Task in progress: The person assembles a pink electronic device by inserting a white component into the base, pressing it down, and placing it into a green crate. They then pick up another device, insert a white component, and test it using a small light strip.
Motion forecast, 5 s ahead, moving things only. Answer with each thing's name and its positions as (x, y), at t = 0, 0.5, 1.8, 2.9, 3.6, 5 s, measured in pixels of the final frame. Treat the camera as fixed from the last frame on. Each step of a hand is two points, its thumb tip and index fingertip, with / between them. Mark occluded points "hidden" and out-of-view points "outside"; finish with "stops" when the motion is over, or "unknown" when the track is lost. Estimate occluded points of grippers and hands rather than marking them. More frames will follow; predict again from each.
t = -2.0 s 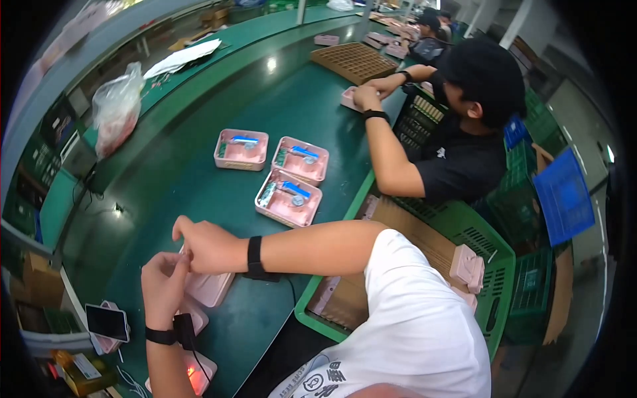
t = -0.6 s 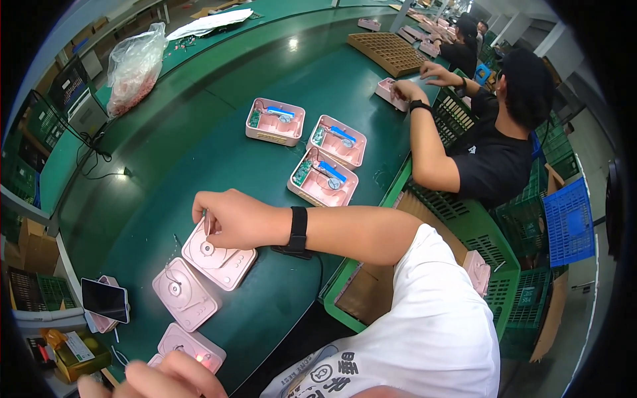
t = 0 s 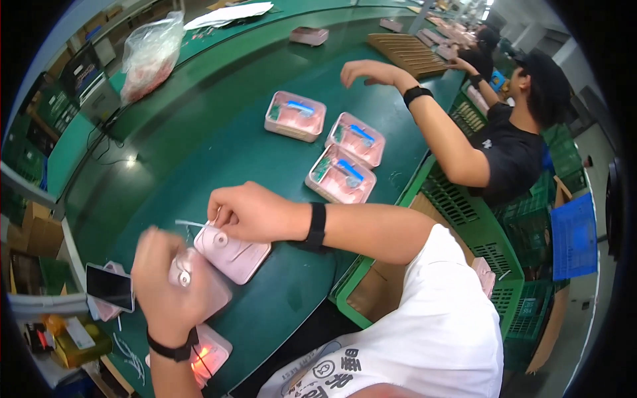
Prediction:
pink electronic device housing: (234, 251) (244, 235) (249, 231) (258, 237) (259, 240) (254, 235)
left hand: (196, 250)/(182, 249) (209, 235)/(202, 232) (262, 264)/(237, 235) (257, 282)/(236, 234) (263, 282)/(242, 241) (237, 257)/(235, 234)
right hand: (227, 226)/(219, 215) (240, 217)/(227, 213) (242, 217)/(227, 217) (255, 244)/(261, 234) (261, 239)/(258, 230) (265, 235)/(275, 224)

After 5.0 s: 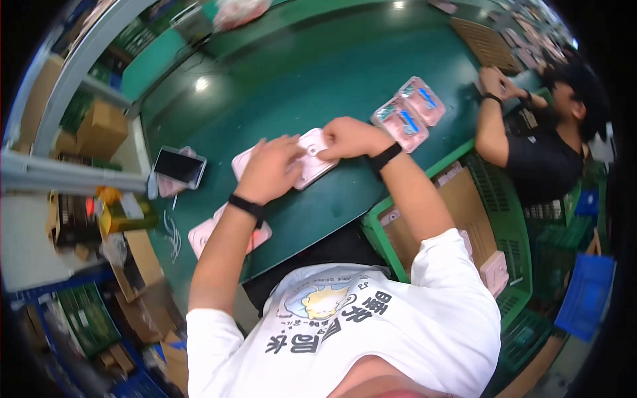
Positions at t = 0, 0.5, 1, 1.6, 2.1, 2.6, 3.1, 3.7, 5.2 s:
pink electronic device housing: (313, 157) (317, 158) (309, 163) (297, 150) (331, 143) (333, 152) (390, 139) stops
left hand: (296, 168)/(299, 149) (313, 163)/(310, 160) (312, 158)/(305, 145) (287, 148)/(303, 136) (322, 217)/(327, 204) (329, 239)/(332, 221) (330, 238)/(332, 222) (325, 222)/(336, 196) (212, 147)/(217, 145)
right hand: (323, 157)/(332, 150) (328, 150)/(338, 156) (327, 150)/(339, 155) (307, 158)/(303, 114) (319, 151)/(352, 116) (326, 181)/(357, 153) (390, 156)/(412, 137) (308, 76)/(306, 85) (265, 197)/(260, 187)

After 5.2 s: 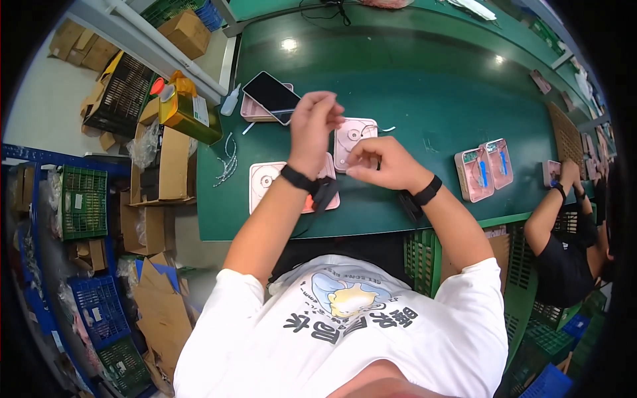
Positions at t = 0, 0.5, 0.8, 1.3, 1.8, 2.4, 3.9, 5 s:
pink electronic device housing: (354, 142) (357, 146) (358, 148) (360, 152) (359, 147) (358, 145) (369, 162) (369, 163)
pink electronic device housing: (320, 189) (320, 189) (320, 189) (320, 189) (306, 176) (291, 170) stops
pink electronic device housing: (266, 184) (266, 184) (266, 184) (266, 184) (261, 186) (252, 184) stops
left hand: (327, 95)/(330, 95) (360, 60)/(358, 61) (382, 67)/(377, 62) (356, 169)/(354, 125) (319, 207)/(314, 165) (374, 196)/(367, 155) (378, 193)/(357, 148) unknown
right hand: (353, 167)/(350, 155) (352, 151)/(344, 129) (358, 137)/(351, 120) (380, 153)/(391, 161) (364, 140)/(370, 119) (368, 131)/(373, 126) (379, 152)/(383, 146) (374, 153)/(380, 145)

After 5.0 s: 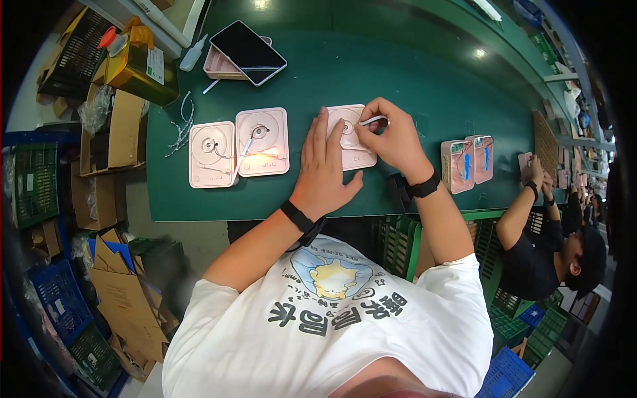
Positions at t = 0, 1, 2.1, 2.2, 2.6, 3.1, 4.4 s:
right hand: (357, 128)/(365, 120) (361, 129)/(370, 126) (358, 127)/(366, 114) (356, 126)/(364, 111) (355, 124)/(357, 106) (367, 136)/(349, 109) (356, 137)/(355, 125)

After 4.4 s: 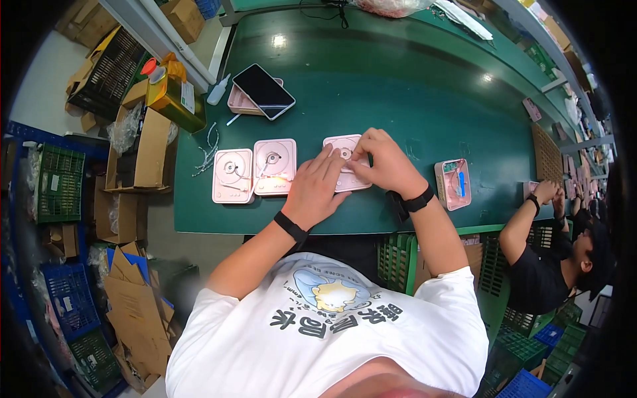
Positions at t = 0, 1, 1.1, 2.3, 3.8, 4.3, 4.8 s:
pink electronic device housing: (346, 163) (350, 166) (350, 168) (343, 171) (471, 170) (481, 168) (481, 168)
pink electronic device housing: (275, 166) (275, 166) (275, 166) (275, 166) (275, 166) (275, 166) (294, 179)
pink electronic device housing: (233, 176) (233, 176) (233, 176) (233, 176) (233, 176) (246, 175) (258, 185)
left hand: (344, 192)/(345, 158) (340, 198)/(350, 162) (341, 199)/(350, 162) (339, 169)/(338, 152) (307, 197)/(310, 180) (271, 196)/(256, 171) (282, 212)/(273, 167)
right hand: (356, 163)/(354, 153) (360, 162)/(362, 154) (359, 165)/(361, 157) (363, 173)/(365, 169) (453, 164)/(476, 156) (330, 169)/(329, 155) (313, 173)/(304, 161)

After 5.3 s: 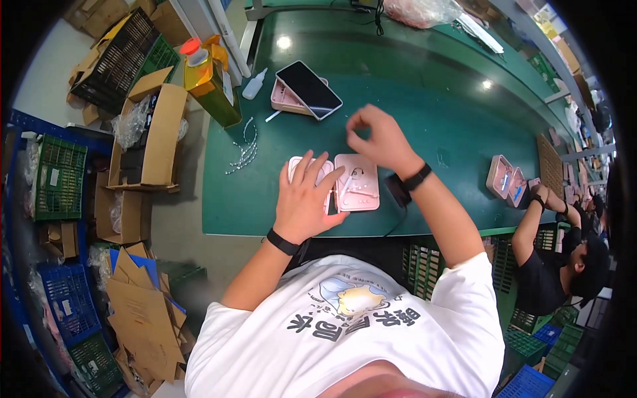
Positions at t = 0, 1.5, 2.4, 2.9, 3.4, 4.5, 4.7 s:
right hand: (350, 138)/(352, 128) (337, 100)/(346, 100) (338, 100)/(346, 101) (337, 100)/(344, 101) (336, 101)/(344, 102) (301, 102)/(331, 78) (298, 101)/(334, 77)

